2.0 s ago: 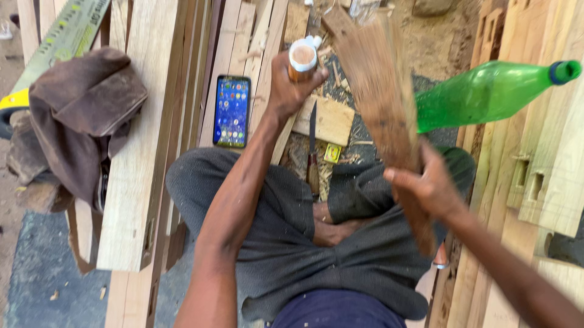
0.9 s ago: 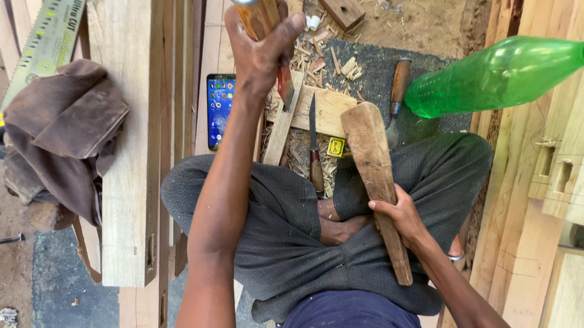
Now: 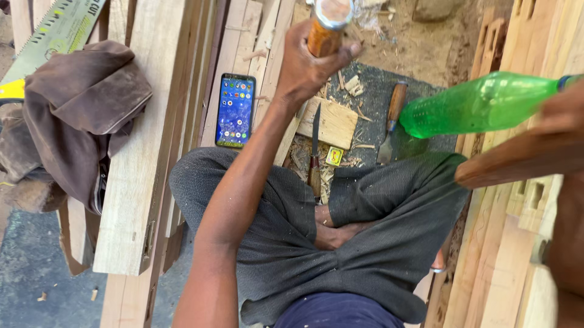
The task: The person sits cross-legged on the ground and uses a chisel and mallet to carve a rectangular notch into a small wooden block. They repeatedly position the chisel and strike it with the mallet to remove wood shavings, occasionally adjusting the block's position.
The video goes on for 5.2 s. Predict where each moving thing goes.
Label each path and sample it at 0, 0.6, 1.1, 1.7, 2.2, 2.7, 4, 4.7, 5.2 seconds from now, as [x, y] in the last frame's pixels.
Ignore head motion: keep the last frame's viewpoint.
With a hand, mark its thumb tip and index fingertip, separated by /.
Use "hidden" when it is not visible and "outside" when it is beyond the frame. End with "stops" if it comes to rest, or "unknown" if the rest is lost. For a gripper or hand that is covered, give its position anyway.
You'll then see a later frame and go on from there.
wide chisel with orange blade: [325, 38] [319, 45] [318, 32] [338, 50] [317, 23] [327, 61] [287, 83] [391, 95] [385, 97]
wooden mallet: [534, 153] [537, 155] [538, 171] [528, 144] [533, 86] [421, 83] [376, 184] [366, 175] [366, 175]
left hand: [357, 51]/[344, 45] [349, 52]/[339, 56] [354, 41]/[340, 41] [366, 60]/[358, 49] [348, 31]/[332, 33] [353, 72]/[346, 66] [293, 63]/[303, 53] outside/[465, 318] [349, 186]/[375, 166]
right hand: [460, 161]/[484, 106] [538, 129]/[535, 135] outside/[569, 108] [511, 136]/[509, 105] [500, 136]/[499, 118] [446, 157]/[469, 109] [368, 188]/[393, 158] [392, 122]/[398, 105] [383, 122]/[392, 107]

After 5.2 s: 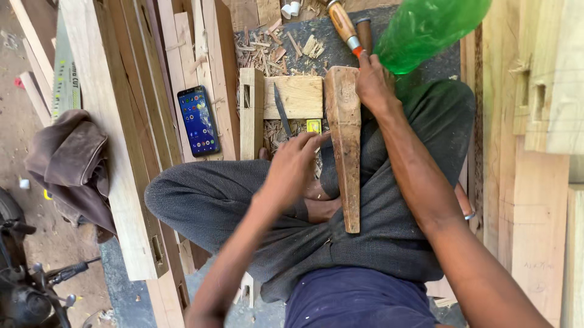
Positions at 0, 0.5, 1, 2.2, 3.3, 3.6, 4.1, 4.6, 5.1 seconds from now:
wide chisel with orange blade: [354, 44] [361, 40] [342, 63] stops
wooden mallet: [345, 138] [345, 138] [345, 138] [348, 127] [242, 30] [375, 45] outside [273, 33] [335, 95]
narrow chisel with dark handle: [284, 118] [292, 126] [196, 63] [207, 53] [211, 35] [212, 38] [220, 56] [244, 41] [212, 43]
left hand: [309, 157]/[325, 130] [306, 160]/[317, 152] [177, 33]/[170, 26] [201, 34]/[187, 24] [220, 43]/[214, 29] [224, 41]/[220, 34] [230, 49]/[229, 52] [259, 45]/[252, 47] [227, 22]/[224, 20]
right hand: [359, 72]/[365, 52] [366, 73]/[369, 54] [349, 124]/[357, 103] [339, 154]/[346, 142] [284, 114]/[287, 46] [299, 104]/[314, 43] [305, 98]/[312, 42] [316, 122]/[333, 66] [340, 143]/[348, 126]

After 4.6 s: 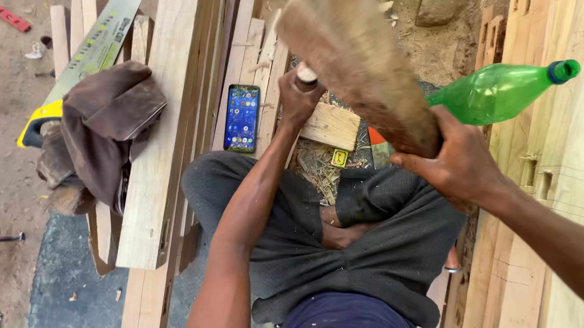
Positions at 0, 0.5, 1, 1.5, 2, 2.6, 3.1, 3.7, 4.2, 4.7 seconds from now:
wooden mallet: [379, 82] [386, 144] [364, 184] [371, 180] [362, 179] [359, 215] stops
narrow chisel with dark handle: [306, 79] [292, 73] [284, 62] [265, 55] [315, 76] [303, 94] [291, 111] [352, 95] [344, 112] [331, 121]
small notched wooden block: [292, 150] [292, 150] [292, 150] [292, 150] [292, 150] [292, 150] [302, 153] [303, 119] [295, 121] [292, 126]
left hand: [323, 87]/[315, 86] [324, 62]/[314, 60] [311, 51]/[304, 52] [288, 48]/[284, 41] [341, 82]/[333, 66] [332, 92]/[318, 93] [310, 128]/[300, 118] [293, 143]/[290, 142] stops
right hand: [394, 161]/[416, 119] [384, 185]/[388, 172] [367, 212]/[368, 201] [375, 204]/[366, 201] [371, 201]/[360, 199] [369, 201]/[382, 189] [298, 125]/[290, 109] [348, 87]/[349, 80] [342, 108]/[342, 107] [327, 120]/[325, 118]

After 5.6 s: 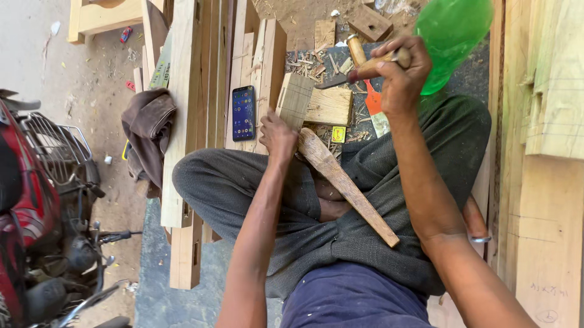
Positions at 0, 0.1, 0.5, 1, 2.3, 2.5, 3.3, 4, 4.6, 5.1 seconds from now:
narrow chisel with dark handle: [360, 72] [362, 73] [365, 80] [371, 81] [359, 76] [355, 74] [338, 78] [323, 120] [336, 123] [334, 128]
small notched wooden block: [293, 105] [290, 104] [290, 102] [292, 100] [284, 103] [279, 100] [276, 120] stops
left hand: [292, 128]/[269, 109] [289, 128]/[272, 101] [290, 128]/[272, 96] [312, 127]/[282, 98] [296, 118]/[272, 98] [299, 119]/[270, 102] [332, 124]/[323, 107] [390, 238]/[409, 217] [503, 325]/[511, 321] [478, 316]/[453, 303]
right hand: [384, 64]/[390, 51] [384, 66]/[391, 54] [382, 73]/[388, 61] [385, 72]/[387, 61] [383, 71]/[390, 58] [384, 71]/[393, 56] [372, 73]/[381, 66] [337, 143]/[335, 130] [344, 149]/[348, 123] [348, 135]/[356, 122]

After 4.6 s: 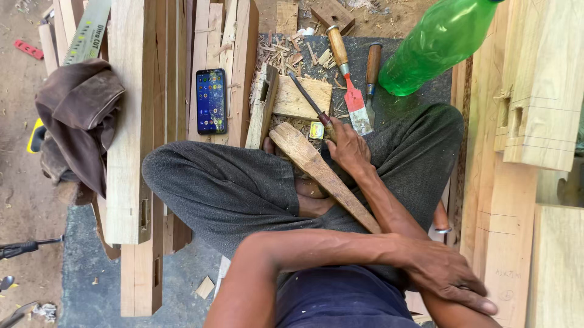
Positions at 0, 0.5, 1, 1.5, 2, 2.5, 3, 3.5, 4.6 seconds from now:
wide chisel with orange blade: [348, 80] [348, 80] [347, 87] [332, 41] [190, 52] [244, 66] [286, 39] [309, 44] [312, 44]
wooden mallet: [324, 178] [324, 178] [324, 178] [324, 178] [324, 178] [323, 169] [324, 165] [328, 162] [331, 161]
narrow chisel with dark handle: [322, 117] [320, 122] [317, 125] [317, 125] [311, 112] [314, 120] stops
left hand: [483, 307]/[479, 299] [469, 304]/[436, 290] [283, 67]/[279, 79] [292, 46]/[276, 31] [189, 32]/[186, 29] [264, 63]/[265, 57] [289, 58]/[286, 19] [305, 81]/[303, 34] [308, 75]/[304, 30]
right hand: [328, 143]/[334, 117] [334, 130]/[342, 117] [348, 113]/[361, 93] [334, 74]/[341, 77] [309, 114]/[312, 98] [323, 164]/[326, 149] [330, 194]/[337, 161] [330, 189]/[340, 163] [333, 188]/[343, 163]

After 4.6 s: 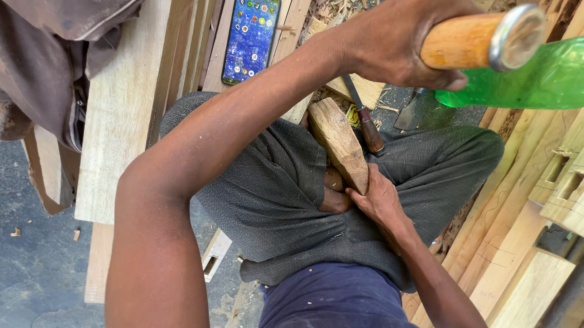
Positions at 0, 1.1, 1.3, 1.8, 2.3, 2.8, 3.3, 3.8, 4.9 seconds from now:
wide chisel with orange blade: [461, 42] [475, 23] [474, 27] [468, 16] [454, 11] [451, 2] outside [407, 6] outside
wooden mallet: [349, 157] [349, 154] [353, 157] [507, 133] [564, 81] outside outside outside outside
left hand: [461, 95]/[488, 25] [469, 65]/[476, 25] [457, 66]/[486, 13] [454, 65]/outside [448, 56]/outside [432, 48]/outside [415, 39]/outside [432, 46]/[414, 30] [414, 35]/[408, 2]
right hand: [348, 189]/[366, 166] [349, 187]/[366, 162] [352, 189]/[366, 163] [442, 183]/[479, 156] [507, 170]/[556, 144] [510, 166]/[571, 119] [559, 162]/[577, 136] outside outside

